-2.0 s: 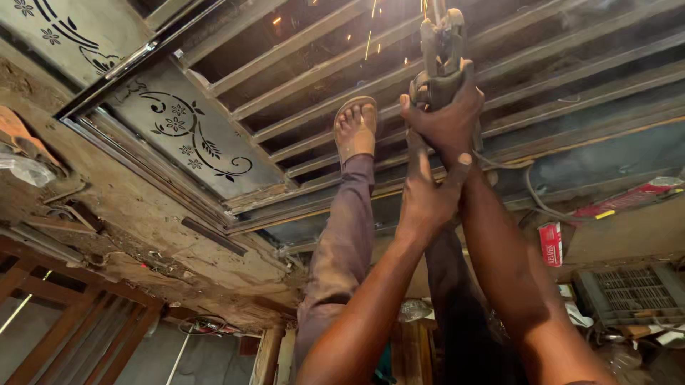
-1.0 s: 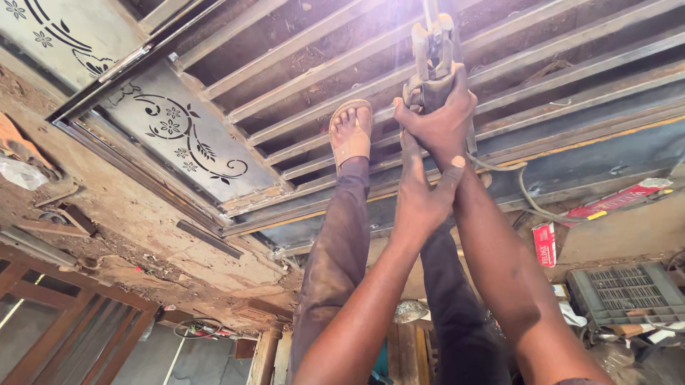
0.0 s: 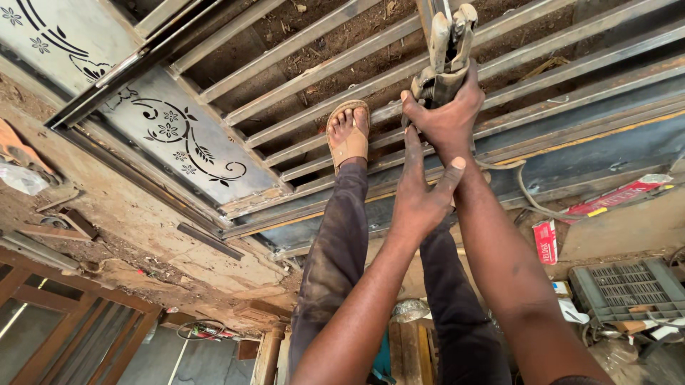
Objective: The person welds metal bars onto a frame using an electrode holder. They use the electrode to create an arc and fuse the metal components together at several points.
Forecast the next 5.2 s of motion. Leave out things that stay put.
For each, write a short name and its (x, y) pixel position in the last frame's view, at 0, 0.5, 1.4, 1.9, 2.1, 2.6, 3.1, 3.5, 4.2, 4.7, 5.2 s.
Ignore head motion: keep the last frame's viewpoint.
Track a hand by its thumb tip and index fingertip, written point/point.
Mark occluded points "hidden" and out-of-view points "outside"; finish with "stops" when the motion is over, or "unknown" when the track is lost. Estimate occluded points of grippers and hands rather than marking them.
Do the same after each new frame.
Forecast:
welding electrode holder with rod: (446, 71) (446, 70) (445, 66) (446, 64) (451, 65) (434, 74) (433, 70) (436, 69) (433, 78) stops
right hand: (405, 94)/(445, 60) (404, 94)/(441, 72) (402, 90)/(445, 59) (403, 88)/(440, 56) (407, 93)/(460, 56) (396, 93)/(434, 55) (395, 94)/(433, 62) (397, 97)/(434, 69) (395, 95)/(437, 55) (395, 97)/(432, 56) (396, 95)/(430, 57)

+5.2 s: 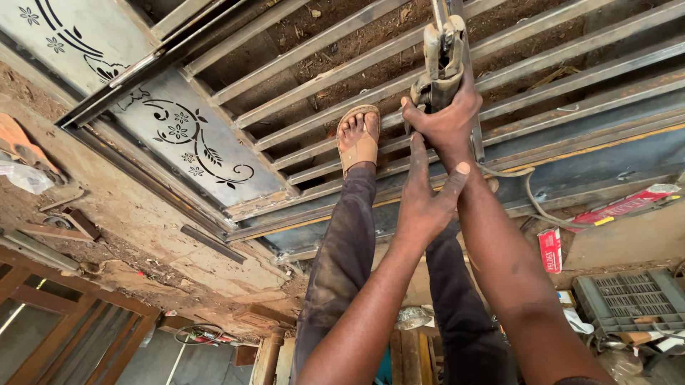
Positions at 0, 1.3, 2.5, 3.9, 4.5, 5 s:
welding electrode holder with rod: (442, 77) (446, 80) (448, 74) (460, 67) (465, 61) (467, 62)
right hand: (407, 98)/(442, 61) (413, 103)/(452, 57) (414, 100)/(453, 67) (422, 91)/(457, 61) (428, 88)/(475, 52) (424, 84)/(468, 52)

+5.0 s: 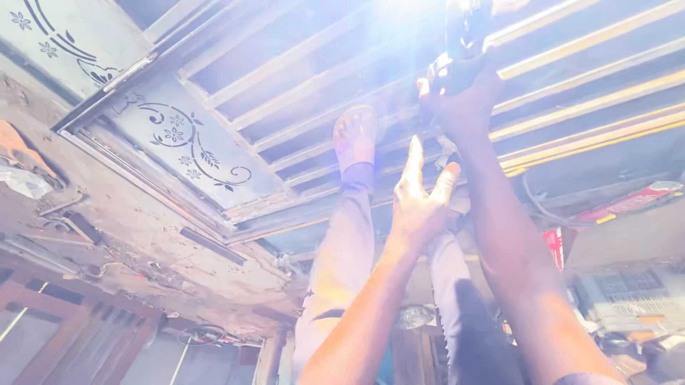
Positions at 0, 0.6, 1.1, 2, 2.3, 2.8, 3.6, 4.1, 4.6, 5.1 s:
welding electrode holder with rod: (462, 58) (459, 60) (459, 57) (457, 54) (460, 55) (459, 117) (467, 237) (459, 232) (456, 226) (455, 225)
left hand: (456, 166)/(412, 137) (459, 169)/(420, 133) (452, 174)/(417, 142) (450, 174)/(415, 141) (453, 170)/(418, 138) (448, 169)/(409, 138) (449, 262)/(435, 248) (443, 259)/(423, 231) (436, 264)/(415, 227) (437, 265)/(415, 239)
right hand: (420, 81)/(463, 48) (423, 86)/(474, 47) (422, 85)/(455, 59) (420, 81)/(472, 39) (420, 77)/(460, 44) (418, 130)/(460, 105) (435, 243)/(463, 233) (426, 236)/(453, 229) (425, 231)/(455, 222) (424, 229)/(453, 220)

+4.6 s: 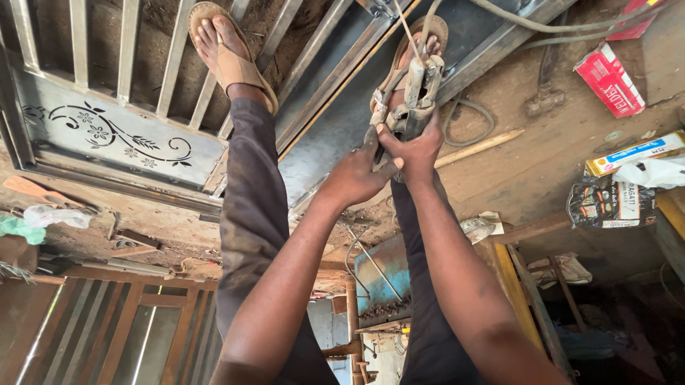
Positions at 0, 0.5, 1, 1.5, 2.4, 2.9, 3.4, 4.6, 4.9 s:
welding electrode holder with rod: (418, 103) (418, 102) (420, 103) (420, 101) (421, 100) (421, 100) (420, 97) (399, 109) (399, 110)
left hand: (399, 164)/(368, 128) (400, 166)/(375, 143) (406, 172)/(380, 132) (401, 173)/(373, 137) (401, 172)/(376, 132) (397, 172)/(374, 133) (401, 172)/(375, 130) (392, 172)/(364, 148) (392, 172)/(364, 146)
right hand: (380, 127)/(419, 97) (380, 126)/(418, 97) (384, 129)/(417, 102) (381, 125)/(417, 96) (381, 122)/(418, 94) (383, 124)/(412, 101) (382, 123)/(415, 96) (369, 131)/(402, 102) (370, 134)/(400, 105)

